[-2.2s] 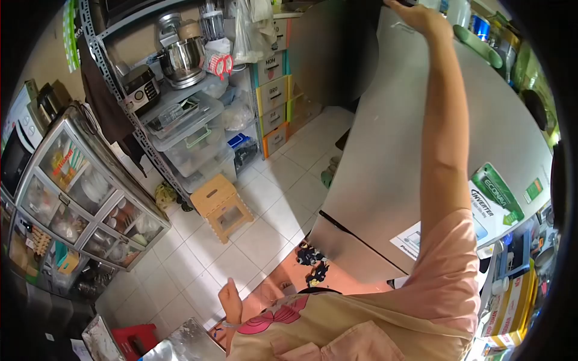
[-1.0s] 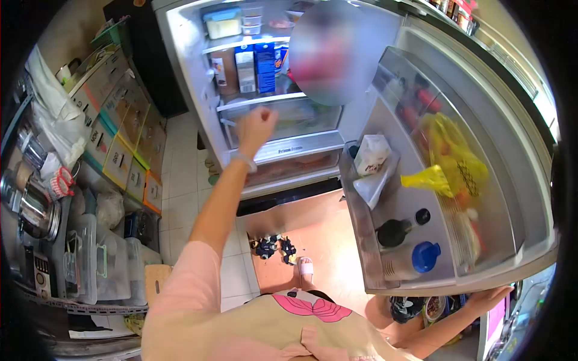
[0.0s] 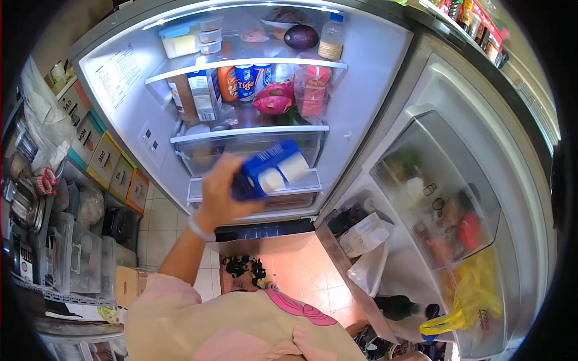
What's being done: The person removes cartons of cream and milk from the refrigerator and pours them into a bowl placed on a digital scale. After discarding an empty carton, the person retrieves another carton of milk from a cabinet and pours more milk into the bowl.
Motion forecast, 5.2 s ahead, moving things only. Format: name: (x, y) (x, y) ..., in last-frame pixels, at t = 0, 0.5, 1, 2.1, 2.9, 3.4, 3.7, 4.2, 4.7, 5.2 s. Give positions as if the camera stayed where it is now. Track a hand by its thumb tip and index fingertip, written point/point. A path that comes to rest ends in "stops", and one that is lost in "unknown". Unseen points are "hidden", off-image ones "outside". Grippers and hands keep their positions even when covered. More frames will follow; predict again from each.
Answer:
silver refrigerator door: (444, 221) (444, 221) (444, 221) (383, 317) (242, 124) (242, 124) (242, 124) hidden hidden hidden
blue Pure Milk carton: (269, 171) (348, 290) (375, 291) (193, 346) (244, 340) (438, 324) (470, 333) (471, 326) stops
Anchor whipping cream carton: (205, 94) (205, 94) (233, 89) (188, 318) (270, 295) (325, 270) (420, 255) (466, 255) (470, 241) (465, 242)
small white screw cap: hidden hidden (246, 85) (184, 323) (272, 301) (333, 275) (431, 255) (475, 247) hidden hidden
left hand: (263, 197)/(250, 159) (283, 173)/(264, 132) (228, 100)/(220, 84) (186, 328)/(176, 314) (235, 313)/(228, 294) (326, 282)/(323, 262) (422, 264)/(424, 250) (468, 248)/(473, 240) (473, 238)/(472, 231) (470, 242)/(471, 235)
right hand: (388, 296)/(423, 285) (329, 312)/(353, 284) (365, 305)/(389, 287) (206, 348)/(212, 333) (251, 341)/(257, 328) (428, 328)/(438, 331) (469, 329)/(466, 346) (481, 297)/(477, 305) (478, 235)/(480, 244) (479, 241)/(481, 237)

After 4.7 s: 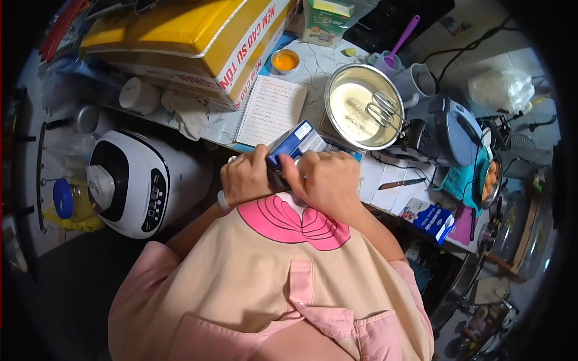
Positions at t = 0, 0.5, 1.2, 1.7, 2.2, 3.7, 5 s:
Anchor whipping cream carton: (294, 152) (284, 166) (258, 150) (248, 120) (253, 123) (315, 82) (328, 76)
small white screw cap: hidden hidden (294, 168) (372, 190) (366, 177) (374, 169) (374, 169)
left hand: (285, 167)/(268, 157) (284, 184)/(273, 165) (266, 165)/(240, 157) (261, 132)/(230, 120) (262, 153)/(250, 121) (287, 108)/(311, 53) (298, 96)/(327, 50)
right hand: (285, 167)/(312, 174) (289, 200)/(287, 188) (310, 203)/(308, 184) (366, 193)/(375, 193) (362, 180)/(370, 176) (356, 170)/(372, 169) (360, 171)/(371, 171)

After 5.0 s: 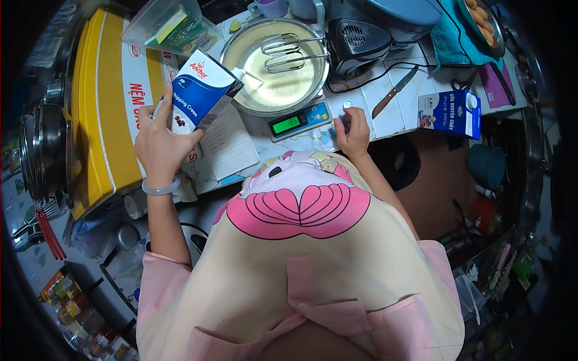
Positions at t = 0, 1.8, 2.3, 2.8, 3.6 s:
left hand: (196, 132)/(171, 83) (191, 121)/(179, 85) stops

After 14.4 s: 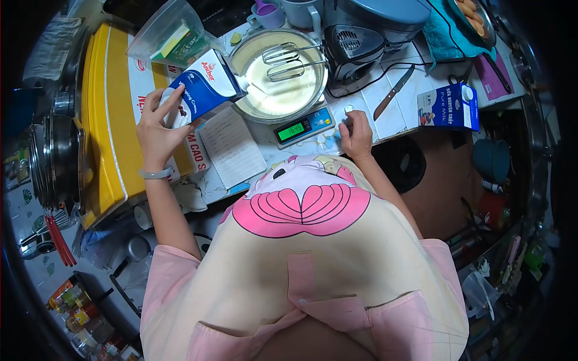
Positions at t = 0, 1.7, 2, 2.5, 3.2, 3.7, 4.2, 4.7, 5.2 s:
Anchor whipping cream carton: (201, 90) (205, 88) (203, 90) (204, 94) (208, 86) (202, 88) (173, 99) (216, 142) (245, 158)
small white screw cap: (349, 109) (349, 109) (349, 109) (349, 109) (349, 109) (349, 109) (349, 109) (341, 110) (256, 155)
left hand: (189, 122)/(185, 86) (197, 122)/(186, 84) (198, 123)/(183, 86) (192, 123)/(190, 87) (200, 119)/(187, 81) (195, 125)/(180, 87) (189, 136)/(171, 108) (214, 184)/(201, 134) (237, 197)/(230, 139)
right hand: (339, 123)/(348, 115) (340, 123)/(347, 113) (338, 124)/(347, 115) (338, 124)/(347, 114) (338, 124)/(347, 115) (338, 124)/(347, 115) (348, 120)/(350, 110) (340, 120)/(336, 105) (281, 158)/(242, 148)

